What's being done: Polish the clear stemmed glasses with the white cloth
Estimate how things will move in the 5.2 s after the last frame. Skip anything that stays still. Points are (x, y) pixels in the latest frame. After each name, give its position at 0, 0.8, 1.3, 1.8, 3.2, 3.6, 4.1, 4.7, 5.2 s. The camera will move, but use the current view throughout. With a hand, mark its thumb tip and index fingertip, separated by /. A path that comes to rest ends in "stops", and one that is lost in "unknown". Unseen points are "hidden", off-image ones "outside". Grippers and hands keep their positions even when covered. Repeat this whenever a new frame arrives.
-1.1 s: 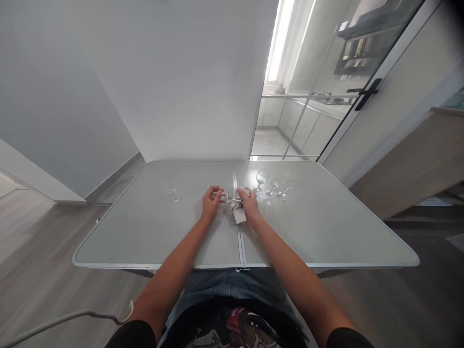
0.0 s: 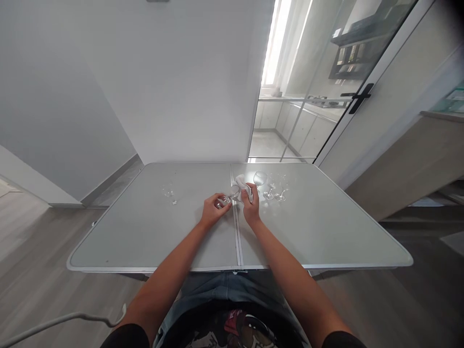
white cloth: (242, 189) (240, 187) (238, 188) (237, 189) (237, 206) (234, 206) (232, 205) (260, 207) (262, 207)
clear stemmed glass: (231, 198) (230, 191) (232, 194) (231, 192) (222, 190) (220, 191) (226, 200) (259, 192) (261, 192)
left hand: (230, 203)/(226, 199) (226, 200)/(221, 195) (226, 201)/(221, 195) (224, 200)/(219, 194) (220, 196)/(215, 192) (218, 197)/(214, 192) (226, 202)/(225, 194) (218, 195)/(218, 192) (217, 194)/(219, 196)
right hand: (244, 191)/(243, 187) (243, 191)/(241, 190) (243, 190)/(237, 186) (240, 190)/(237, 189) (242, 194)/(239, 195) (236, 206)/(235, 203) (234, 204)/(228, 197) (258, 197)/(256, 197) (262, 197)/(261, 197)

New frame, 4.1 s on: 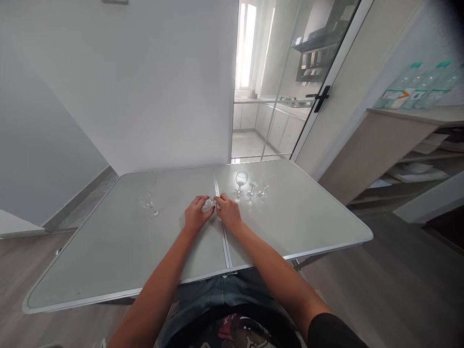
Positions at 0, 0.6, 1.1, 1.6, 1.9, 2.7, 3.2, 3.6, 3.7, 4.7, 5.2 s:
white cloth: (218, 209) (245, 207) (247, 207) (244, 204) (245, 205) (244, 204) (244, 206) (240, 207) (229, 204) (211, 208) (212, 207)
clear stemmed glass: (210, 205) (242, 193) (244, 192) (244, 191) (243, 191) (242, 190) (244, 193) stops
clear stemmed glass: (149, 205) (149, 205) (149, 205) (149, 205) (146, 210) (182, 199) (208, 204) (208, 203) (209, 204) (206, 211) (207, 211)
left hand: (212, 206)/(210, 198) (202, 200)/(202, 198) (201, 200)/(204, 201) (196, 202)/(198, 208) (149, 209)/(148, 212) (188, 199)/(177, 190) (210, 209)/(205, 198) (209, 209)/(203, 197) (208, 209)/(203, 197) (209, 215)/(206, 203) (210, 217)/(205, 205)
right hand: (219, 207)/(214, 200) (242, 198)/(240, 197) (246, 197)/(246, 196) (246, 195)/(246, 196) (245, 195)/(246, 197) (246, 197)/(246, 198) (244, 201)/(252, 196) (244, 202)/(244, 208) (239, 197)/(236, 201) (215, 211)/(209, 198) (214, 208)/(209, 197)

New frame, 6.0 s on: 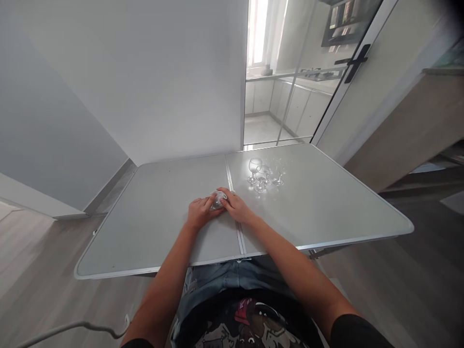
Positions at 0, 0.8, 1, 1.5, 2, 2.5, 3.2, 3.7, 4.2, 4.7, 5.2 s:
white cloth: (220, 198) (223, 198) (224, 195) (223, 195) (225, 197) (225, 198) (225, 196) (224, 198) (225, 200) (227, 195) (229, 193)
right hand: (221, 200)/(216, 191) (230, 191)/(222, 190) (228, 195)/(223, 186) (230, 197)/(222, 190) (234, 192)/(225, 190) (237, 188)/(227, 190) (234, 190)/(225, 189) (232, 190)/(224, 192) (232, 188)/(224, 194) (232, 190)/(229, 185) (241, 183)/(244, 190)

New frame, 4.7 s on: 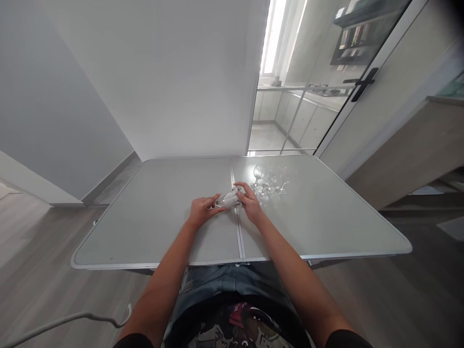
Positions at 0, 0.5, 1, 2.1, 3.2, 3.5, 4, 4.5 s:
white cloth: (231, 197) (233, 195) (222, 211) (218, 193) (230, 190) (228, 187) (230, 202) (226, 200)
left hand: (223, 209)/(219, 196) (224, 210)/(220, 196) (228, 221)/(219, 218) (221, 204)/(216, 208) (223, 200)/(217, 204) (224, 203)/(218, 203) (227, 210)/(221, 209) (228, 212)/(223, 210)
right hand: (237, 193)/(234, 187) (246, 187)/(248, 194) (233, 204)/(227, 203) (222, 208)/(214, 198) (232, 196)/(233, 183) (232, 199)/(227, 186) (234, 196)/(226, 193) (231, 199)/(225, 198)

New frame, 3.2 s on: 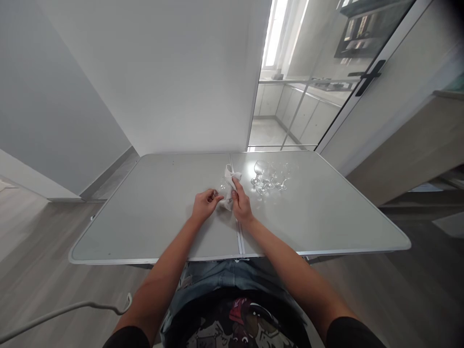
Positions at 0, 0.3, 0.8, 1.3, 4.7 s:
white cloth: (230, 187) (228, 183) (229, 199) (226, 196) hidden
clear stemmed glass: (223, 192) (223, 194) (227, 201) (226, 201) (213, 191)
left hand: (222, 196)/(216, 201) (224, 199)/(218, 200) (227, 207)/(221, 206) (227, 209)/(222, 206) (217, 195)/(212, 182)
right hand: (232, 193)/(232, 179) (232, 196)/(227, 183) (234, 192)/(226, 189) (231, 195)/(224, 194) unknown

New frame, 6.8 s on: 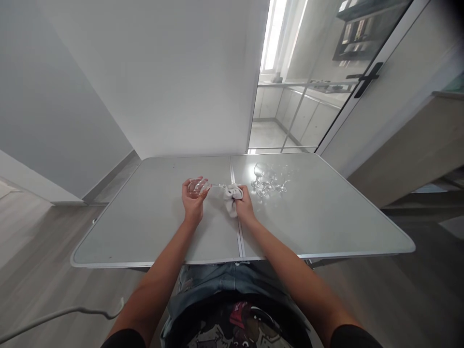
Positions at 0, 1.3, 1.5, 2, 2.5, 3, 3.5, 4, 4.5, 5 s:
white cloth: (232, 199) (229, 200) (225, 204) (230, 201) (230, 204) (227, 208) (232, 211) (236, 211) (236, 206) (286, 218)
clear stemmed glass: (203, 187) (212, 191) (207, 189) (209, 191) (208, 189) (207, 189) (206, 188) (212, 191) (226, 195) (287, 189)
left hand: (208, 191)/(196, 182) (217, 197)/(208, 183) (212, 192)/(201, 182) (213, 193)/(203, 182) (213, 194)/(202, 183) (211, 193)/(202, 182) (211, 192)/(200, 181) (218, 196)/(205, 182) (226, 205)/(222, 186) (228, 202)/(224, 212)
right hand: (235, 196)/(236, 192) (232, 195)/(229, 189) (229, 199)/(226, 198) (232, 199)/(234, 204) (232, 197)/(229, 198) (230, 199)/(227, 200) (229, 201)/(230, 208) (229, 200)/(226, 191) (234, 199)/(234, 202) (282, 195)/(282, 200)

